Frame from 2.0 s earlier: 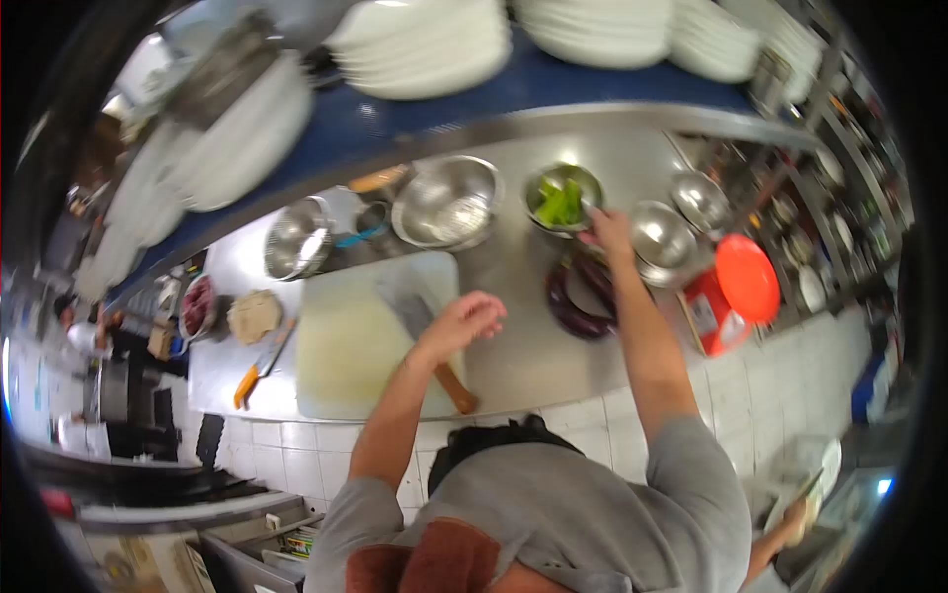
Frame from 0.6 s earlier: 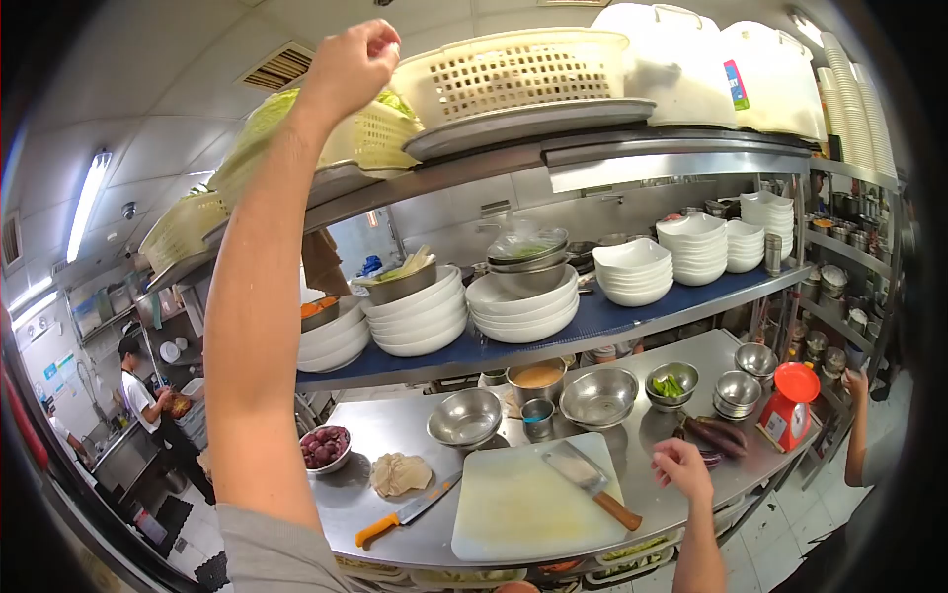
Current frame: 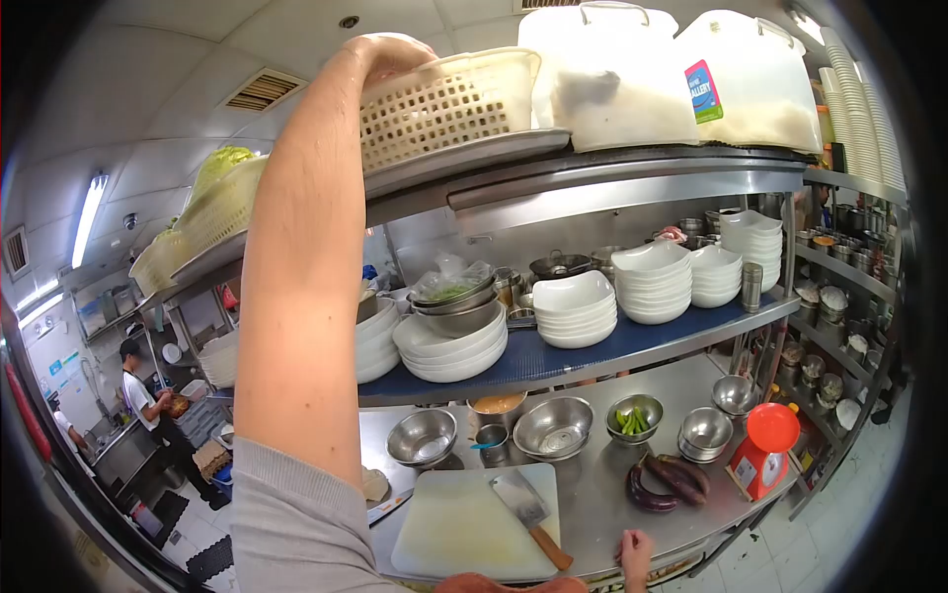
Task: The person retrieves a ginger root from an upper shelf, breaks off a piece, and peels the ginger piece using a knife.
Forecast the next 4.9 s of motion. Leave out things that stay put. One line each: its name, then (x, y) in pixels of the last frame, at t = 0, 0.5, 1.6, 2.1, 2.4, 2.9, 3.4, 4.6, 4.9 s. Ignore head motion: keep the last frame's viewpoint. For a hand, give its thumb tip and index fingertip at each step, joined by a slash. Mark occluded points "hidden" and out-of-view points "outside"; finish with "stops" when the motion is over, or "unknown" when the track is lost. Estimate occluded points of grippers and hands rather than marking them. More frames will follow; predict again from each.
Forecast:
large knobby ginger root: hidden hidden (348, 38) (152, 81) (165, 108) (419, 400) (535, 527) (593, 485) (580, 484)
cream perforated plastic basket: (437, 107) (449, 105) (419, 115) stops
left hand: (434, 78)/(436, 72) (441, 81)/(439, 78) outside/(318, 6) unknown
right hand: (626, 533)/(622, 540) (622, 535)/(621, 542) (615, 538)/(617, 541) (615, 539)/(618, 538) (615, 533)/(618, 535) (470, 523)/(477, 438) (553, 522)/(538, 504) (607, 484)/(589, 484) (600, 483)/(586, 479)

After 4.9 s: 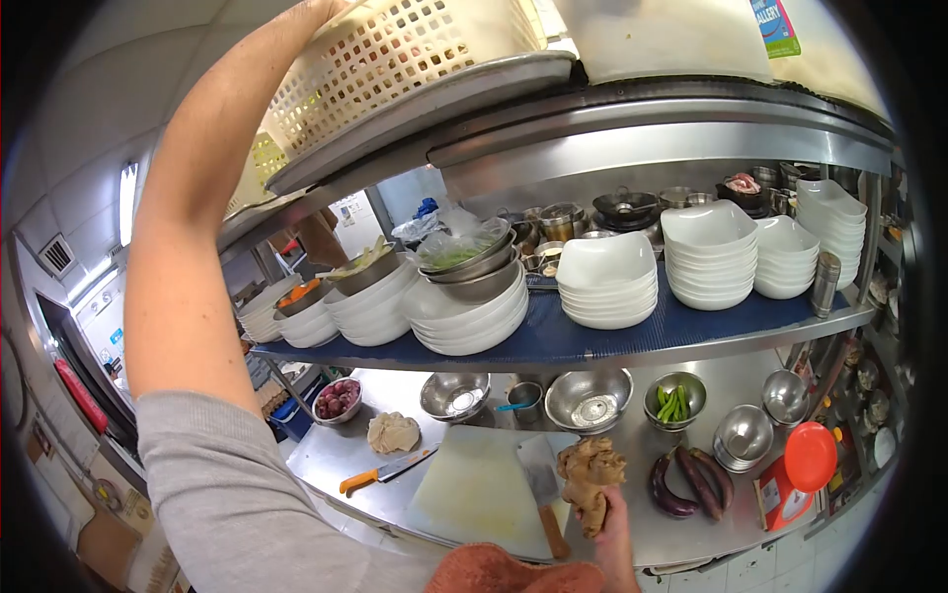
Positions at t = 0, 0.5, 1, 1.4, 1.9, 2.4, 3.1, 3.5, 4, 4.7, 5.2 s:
large knobby ginger root: (590, 479) (580, 482) (564, 488) (565, 499) (587, 489) (584, 500) (604, 497) (591, 500) (587, 500) (589, 492) (564, 507)
small knobby ginger piece: hidden hidden outside (191, 98) (471, 516) (470, 505) stops
elongated ginger piece: hidden hidden hidden hidden hidden hidden hidden hidden outside (457, 483) (473, 511)
cream perforated plastic basket: (397, 62) (396, 57) (390, 58) (390, 58) (390, 58) (390, 58) (412, 45) (410, 45) (400, 54) stops
left hand: (396, 23)/(397, 24) (413, 12)/(419, 9) outside (161, 94)/(204, 81) (469, 515)/(467, 508) (233, 19)/(247, 11) (383, 37)/(375, 39) (386, 39)/(383, 41) outside (446, 487)/(450, 476) (474, 515)/(474, 505)
right hand: (610, 484)/(598, 474) (599, 486)/(591, 470) (584, 495)/(582, 477) (583, 506)/(580, 489) (602, 493)/(598, 479) (599, 508)/(596, 490) (618, 505)/(601, 497) (608, 506)/(599, 491) (604, 507)/(598, 489) (595, 501)/(586, 493) (571, 515)/(562, 512)

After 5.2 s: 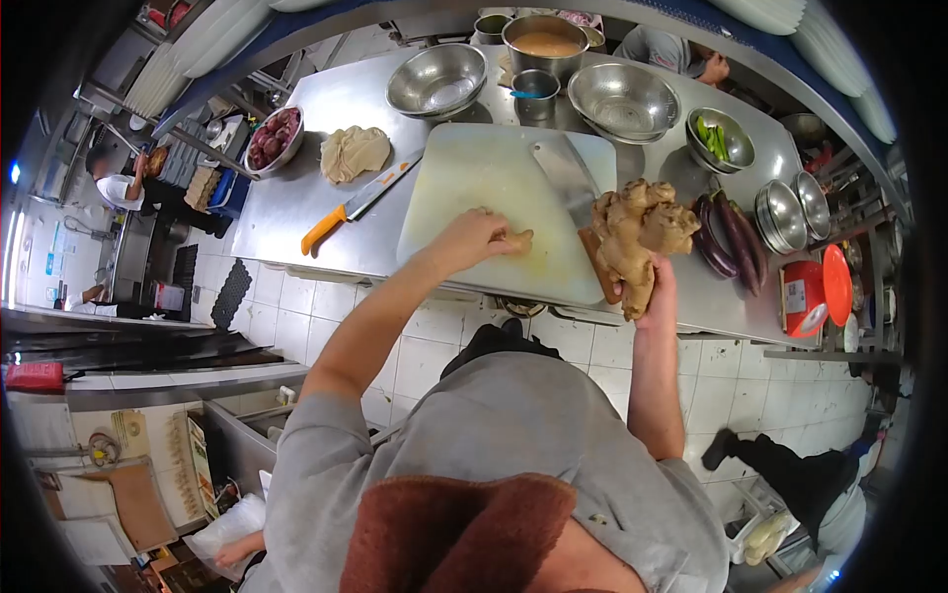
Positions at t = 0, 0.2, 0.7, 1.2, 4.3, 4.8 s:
large knobby ginger root: (640, 237) (640, 250) (666, 250) (672, 214) hidden hidden
left hand: (509, 246)/(505, 231) (499, 209)/(490, 199) (354, 124)/(394, 27) unknown
right hand: (654, 251)/(634, 244) (656, 261)/(636, 254) (676, 259)/(657, 245) (691, 227)/(662, 211) unknown

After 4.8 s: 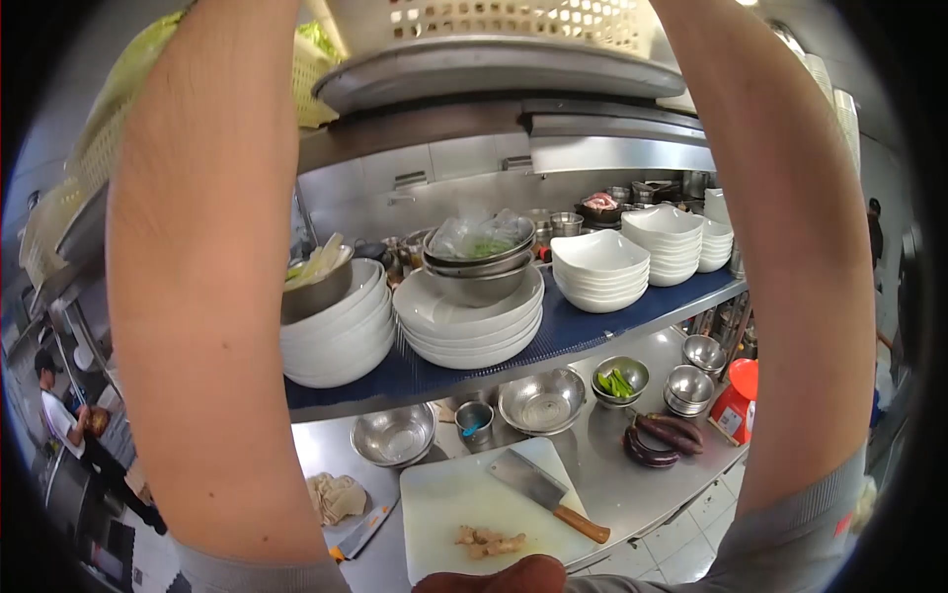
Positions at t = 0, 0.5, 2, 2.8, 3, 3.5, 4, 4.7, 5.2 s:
small knobby ginger piece: (472, 537) (472, 537) (472, 537) (472, 537) (472, 537) (472, 537) (472, 537) (459, 515) (360, 508)
elongated ginger piece: (498, 547) (498, 547) (498, 547) (498, 547) (498, 547) (498, 547) (498, 547) (477, 526) (409, 549)
small ginger knob: hidden hidden hidden hidden hidden hidden hidden outside (259, 565)

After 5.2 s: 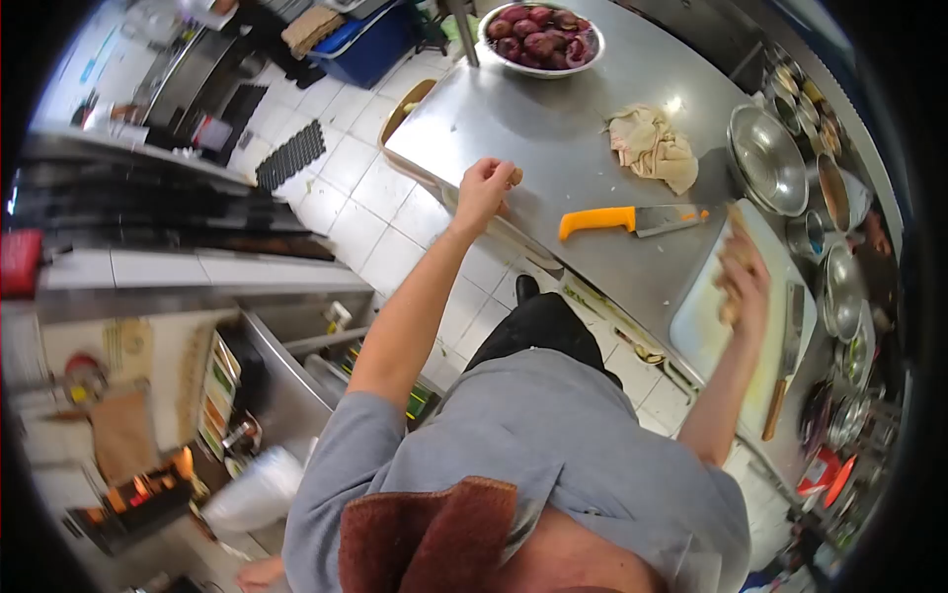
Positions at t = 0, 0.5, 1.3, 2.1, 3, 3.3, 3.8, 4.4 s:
small knobby ginger piece: (735, 222) (525, 88) stops
elongated ginger piece: (729, 308) (517, 114) (536, 128) stops
small ginger knob: (514, 175) (441, 136) (352, 98) hidden (346, 46) (345, 48) stops
orange-handled knife: (643, 221) (643, 221) (623, 258) (322, 44) (357, 23) (327, 31) (330, 35) (373, 21)
left hand: (509, 167)/(509, 175) (498, 100)/(495, 95) (341, 95)/(354, 92) (329, 54)/(337, 49) (342, 50)/(348, 42) (332, 45)/(340, 38) (332, 46)/(341, 42) (332, 52)/(348, 44)
right hand: (725, 261)/(728, 235) (514, 119)/(513, 99) (553, 265)/(590, 267) (325, 65)/(342, 39) (345, 39)/(363, 39) (323, 45)/(346, 31) (325, 47)/(344, 40) (357, 43)/(376, 43)

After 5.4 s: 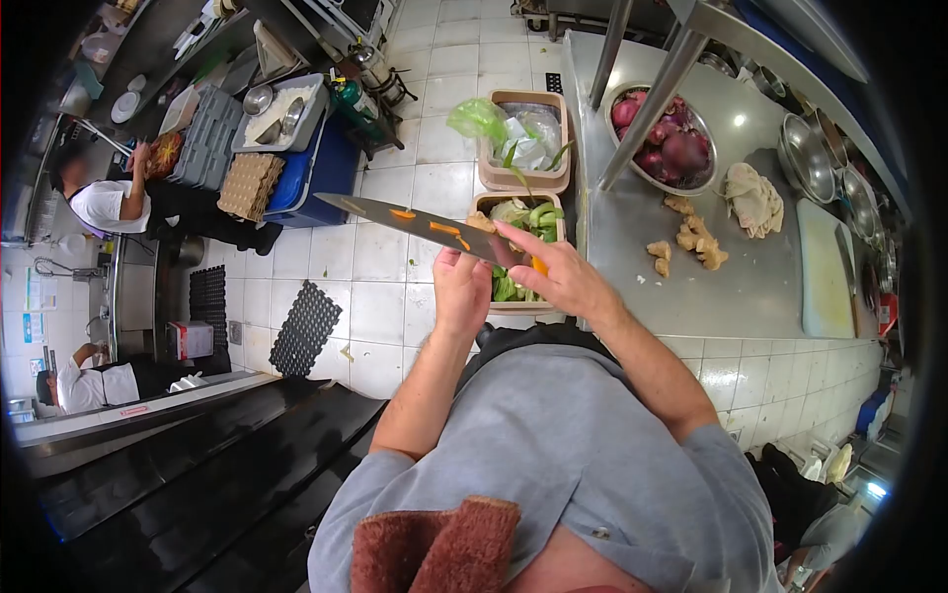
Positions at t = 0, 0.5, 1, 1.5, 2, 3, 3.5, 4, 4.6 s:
small ginger knob: (480, 224) (483, 224) (486, 224) (491, 226) (506, 243) (499, 246) (497, 229) hidden hidden
orange-handled knife: (444, 231) (454, 194) (450, 229) (459, 227) (483, 168) (480, 192) (458, 221) (456, 209) (448, 221)
left hand: (472, 241)/(477, 225) (497, 247)/(501, 237) (480, 234)/(481, 218) (484, 240)/(484, 226) (496, 245)/(500, 233) (485, 244)/(494, 228) (484, 238)/(490, 227) (482, 244)/(487, 235) (478, 233)/(484, 219)
right hand: (514, 274)/(503, 221) (514, 243)/(507, 213) (516, 268)/(509, 218) (521, 272)/(514, 222) (530, 236)/(527, 219) (534, 248)/(524, 222) (524, 272)/(514, 226) (514, 258)/(508, 218) (518, 271)/(509, 221)

